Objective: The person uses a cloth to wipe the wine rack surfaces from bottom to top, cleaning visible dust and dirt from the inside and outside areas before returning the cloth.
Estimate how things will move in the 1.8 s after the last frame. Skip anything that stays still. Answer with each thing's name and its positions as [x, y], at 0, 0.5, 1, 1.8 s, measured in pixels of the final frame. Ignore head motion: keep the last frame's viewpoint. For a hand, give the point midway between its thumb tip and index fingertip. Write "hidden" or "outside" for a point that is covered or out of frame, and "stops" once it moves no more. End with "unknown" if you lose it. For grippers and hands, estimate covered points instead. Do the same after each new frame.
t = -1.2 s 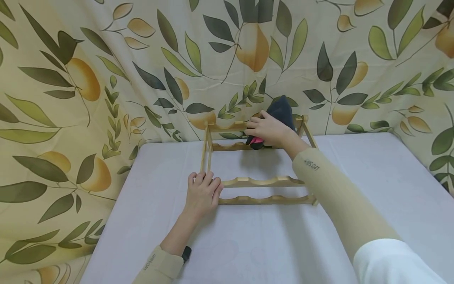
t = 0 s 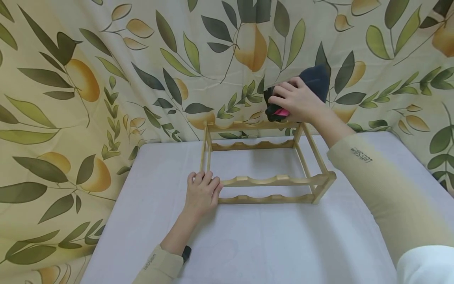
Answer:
dark blue cloth with pink patch: [302, 93] [326, 98] [363, 124] [386, 178]
right hand: [283, 111] [307, 114] [341, 131] [363, 178]

